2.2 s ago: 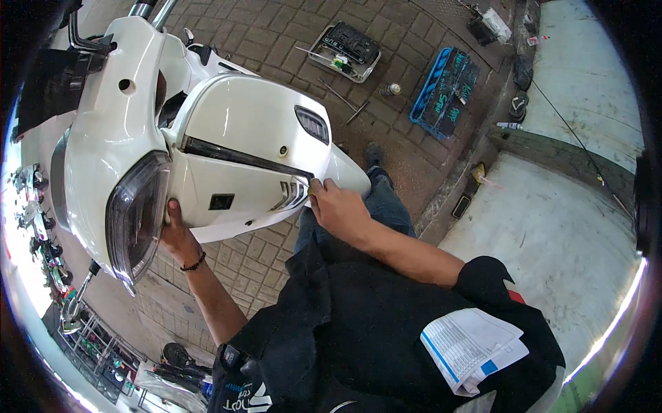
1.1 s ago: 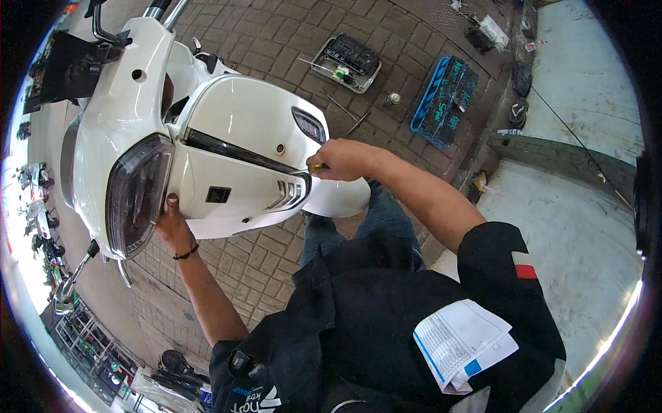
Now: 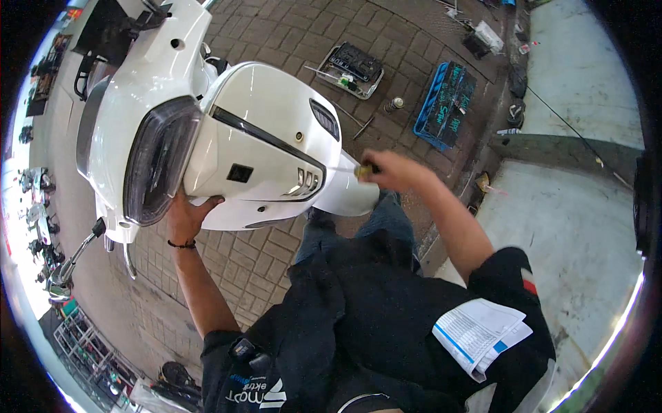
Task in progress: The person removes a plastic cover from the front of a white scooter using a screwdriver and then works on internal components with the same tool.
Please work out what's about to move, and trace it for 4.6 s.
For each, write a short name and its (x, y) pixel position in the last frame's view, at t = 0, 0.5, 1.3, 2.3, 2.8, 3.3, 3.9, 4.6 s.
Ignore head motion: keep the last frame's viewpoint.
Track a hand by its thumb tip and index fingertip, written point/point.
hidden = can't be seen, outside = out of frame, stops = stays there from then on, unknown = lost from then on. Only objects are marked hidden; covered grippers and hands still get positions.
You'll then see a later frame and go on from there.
white plastic scooter cover panel: (257, 173) (259, 160) (262, 157) (260, 158) (265, 165) (297, 220) (356, 196) (424, 96)
short yellow-handled screwdriver: (358, 170) (313, 215) (300, 215) (309, 205) (297, 208) (366, 238) (390, 228) hidden
left hand: (219, 199)/(184, 168) (222, 191)/(192, 159) (225, 187)/(191, 153) (215, 177)/(194, 155) (225, 178)/(199, 162) (294, 249)/(282, 235) (332, 194)/(320, 180) (222, 156)/(190, 173)
right hand: (361, 181)/(364, 168) (318, 224)/(322, 211) (300, 222)/(306, 212) (309, 216)/(310, 212) (290, 212)/(301, 202) (347, 256)/(366, 228) (377, 255)/(392, 209) (421, 105)/(437, 105)

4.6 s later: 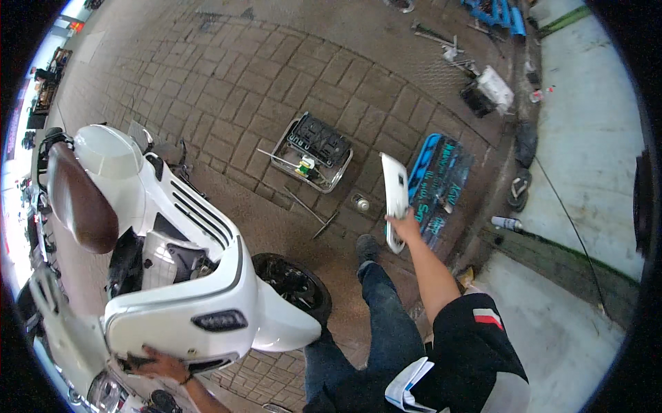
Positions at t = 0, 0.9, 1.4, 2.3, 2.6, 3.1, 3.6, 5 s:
white plastic scooter cover panel: (395, 198) (322, 156) stops
long green-handled screwdriver: (292, 165) (292, 165) (294, 175) (199, 378) (193, 388) (191, 386) (194, 380) (208, 384)
right hand: (387, 218)/(411, 209) (309, 175)/(307, 167) (311, 196)/(313, 186) (253, 405)/(245, 383) (232, 410)/(226, 383) (230, 411)/(226, 380) (240, 397)/(221, 380) (221, 399)/(233, 384)

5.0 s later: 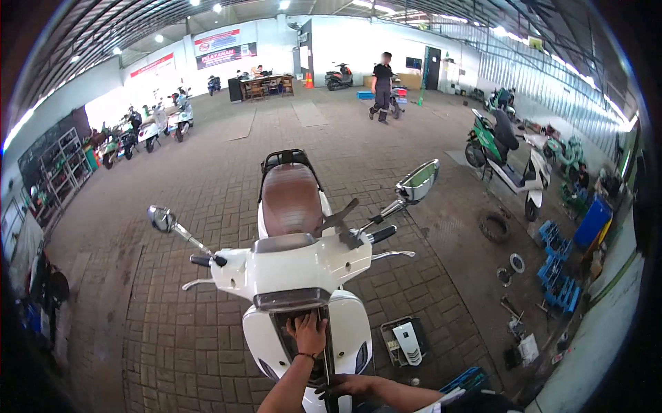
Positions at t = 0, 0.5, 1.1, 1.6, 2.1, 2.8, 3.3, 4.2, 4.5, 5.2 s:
long green-handled screwdriver: (327, 374) (321, 373) (317, 371) (318, 379) (321, 381) (325, 381) (329, 378) (338, 377) (340, 383) (306, 376)
left hand: (324, 321)/(313, 311) (320, 322)/(313, 314) (317, 321)/(312, 315) (316, 322)/(306, 314) (313, 322)/(305, 313) (310, 320)/(303, 315) (305, 315)/(299, 312) (314, 311)/(306, 310) (316, 315)/(306, 313) (254, 350)/(252, 347)
right hand: (325, 387)/(318, 391) (319, 386)/(322, 391) (317, 376)/(310, 378) (316, 374)/(315, 376) (317, 370)/(318, 373) (319, 366)/(317, 369) (322, 366)/(319, 369) (330, 365)/(325, 365) (332, 374)/(331, 375) (305, 380)/(306, 364)

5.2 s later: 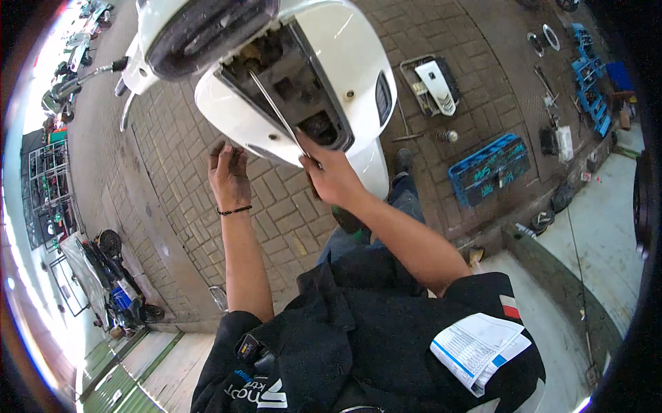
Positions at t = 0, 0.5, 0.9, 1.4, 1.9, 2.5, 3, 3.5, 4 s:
long green-handled screwdriver: (305, 151) (272, 153) (270, 152) (269, 153) (261, 169) (269, 167) (295, 157) stops
left hand: (225, 146)/(224, 142) (229, 159)/(234, 145) (214, 163)/(210, 145) (223, 131)/(243, 128) (245, 103)/(249, 117) (250, 92)/(256, 110) (266, 85)/(267, 98) stops
right hand: (305, 159)/(299, 133) (261, 146)/(257, 126) (261, 147)/(258, 130) (263, 139)/(248, 139) (253, 167)/(265, 142) (274, 181)/(292, 159) (310, 208)/(323, 196) (297, 204)/(305, 187) (295, 212)/(309, 192)

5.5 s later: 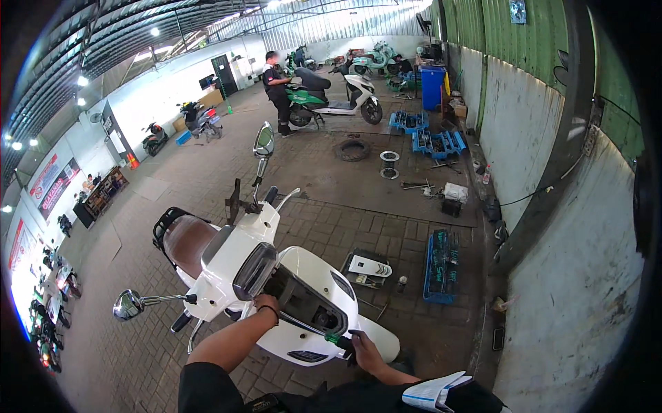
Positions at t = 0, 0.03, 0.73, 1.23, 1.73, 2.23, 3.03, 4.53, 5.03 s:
long green-handled screwdriver: (316, 331) (316, 331) (318, 333) (326, 325) (318, 331) (323, 329) (329, 325) (378, 312) (450, 267)
left hand: (270, 313)/(265, 306) (270, 311)/(266, 306) (278, 309)/(272, 307) (290, 315)/(278, 310) (277, 312)/(274, 309) (282, 318)/(273, 311) (279, 306)/(273, 304) (340, 322)/(341, 320) (386, 302)/(390, 306)
right hand: (345, 345)/(352, 331) (345, 346)/(352, 332) (314, 341)/(315, 338) (312, 327)/(320, 324) (304, 330)/(310, 326) (313, 327)/(310, 324) (303, 318)/(304, 317) (400, 308)/(397, 304) (450, 268)/(453, 271)

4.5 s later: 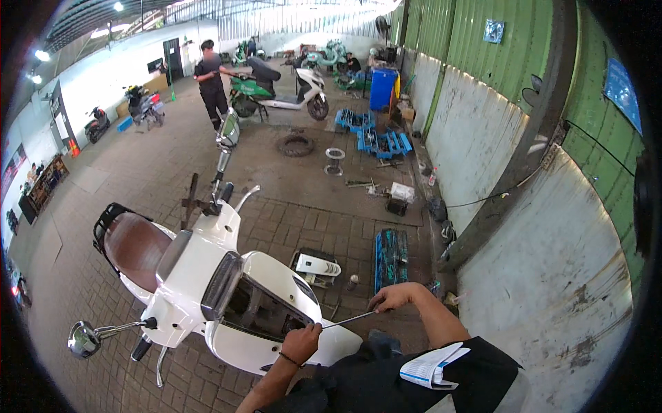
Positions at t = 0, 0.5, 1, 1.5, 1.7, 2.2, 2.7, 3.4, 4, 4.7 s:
long green-handled screwdriver: (354, 318) (411, 266) (409, 290) (402, 291) (381, 291) (357, 315) (326, 307) (325, 314) (327, 317) (325, 308)
left hand: (316, 332)/(316, 330) (351, 304)/(355, 308) (324, 279)/(329, 278) (359, 281)/(364, 282) (362, 281)/(360, 282) (340, 312)/(329, 310) (349, 328)/(340, 321) (342, 327)/(339, 320) stops
right hand: (376, 312)/(370, 308) (412, 267)/(415, 270) (414, 288)/(417, 291) (408, 289)/(411, 293) (393, 299)/(396, 303) (373, 317)/(367, 316) (348, 306)/(336, 303) (343, 317)/(333, 314) (343, 320)/(333, 316) (339, 312)/(331, 307)

